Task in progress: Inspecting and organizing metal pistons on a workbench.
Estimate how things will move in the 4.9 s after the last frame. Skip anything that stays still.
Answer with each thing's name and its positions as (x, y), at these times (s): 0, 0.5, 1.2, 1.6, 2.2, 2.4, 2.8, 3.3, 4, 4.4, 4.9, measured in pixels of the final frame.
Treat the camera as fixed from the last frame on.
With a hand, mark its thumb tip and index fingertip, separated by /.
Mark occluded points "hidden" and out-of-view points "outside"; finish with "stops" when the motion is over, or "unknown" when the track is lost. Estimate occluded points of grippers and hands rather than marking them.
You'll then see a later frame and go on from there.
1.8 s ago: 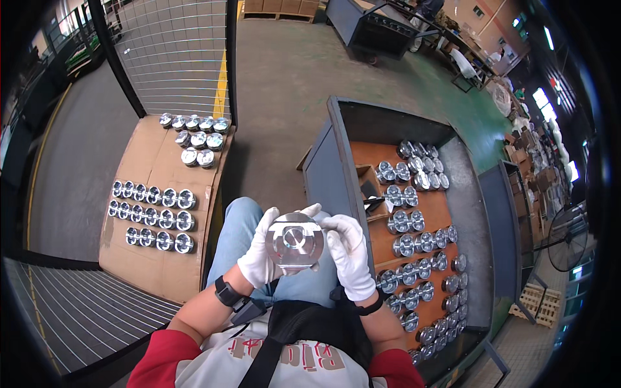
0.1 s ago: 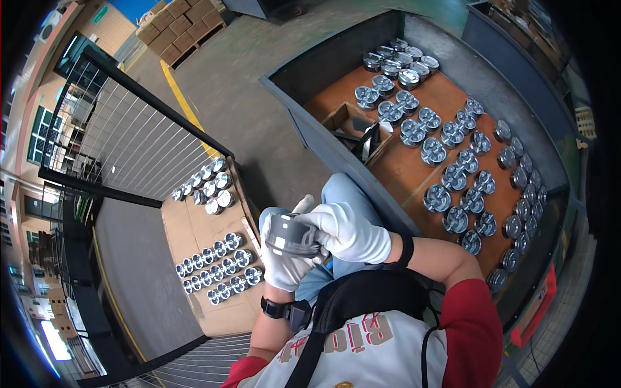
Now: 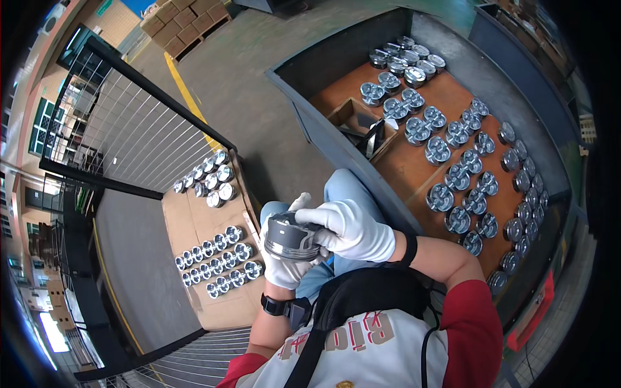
silver metal piston: (292, 237) (289, 235) (286, 237) (289, 234) (291, 244) (290, 240) (293, 235) (295, 233) (288, 241) (278, 252) (276, 258)
left hand: (262, 215)/(301, 197) (251, 225)/(281, 203) (244, 227)/(282, 207) (265, 234)/(261, 208) (256, 219)/(293, 203) (260, 218)/(298, 199) (259, 224)/(281, 202) (250, 226)/(270, 202) (261, 221)/(294, 203) (246, 228)/(281, 202) (252, 231)/(276, 215)
right hand: (317, 236)/(302, 217) (308, 257)/(298, 216) (306, 255)/(298, 215) (307, 250)/(300, 205) (309, 261)/(298, 220) (311, 256)/(298, 218) (308, 252)/(298, 206) (315, 241)/(305, 210) (317, 244)/(304, 231) (311, 271)/(298, 225) (310, 272)/(291, 227)

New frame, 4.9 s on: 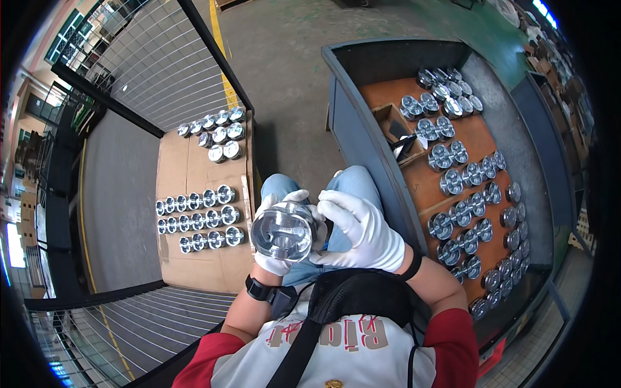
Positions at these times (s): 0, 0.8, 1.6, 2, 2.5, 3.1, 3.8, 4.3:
silver metal piston: (283, 233) (295, 216) (291, 218) (315, 211) (486, 150) (494, 253) (487, 253) (487, 253)
left hand: (264, 197)/(297, 188) (268, 195)/(300, 188) (264, 199)/(300, 193) (281, 193)/(314, 192) (270, 202)/(284, 207) (271, 196)/(284, 200) stops
right hand: (318, 257)/(321, 205) (318, 254)/(323, 208) (312, 255)/(314, 221) (337, 224)/(330, 215) (484, 177)/(483, 165) (487, 247)/(486, 250) (489, 278)/(489, 279) (450, 316)/(456, 324)

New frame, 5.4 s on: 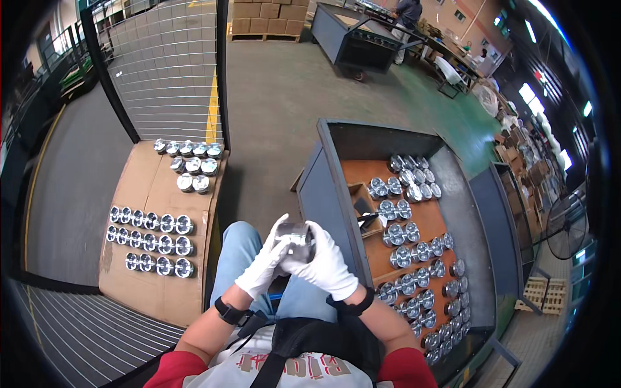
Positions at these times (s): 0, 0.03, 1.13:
silver metal piston: (294, 242) (292, 245) (279, 265)
left hand: (289, 238)/(293, 219) (283, 237)/(288, 219) (259, 229)/(304, 246)
right hand: (295, 252)/(308, 226) (289, 257)/(306, 227) (294, 267)/(291, 267)

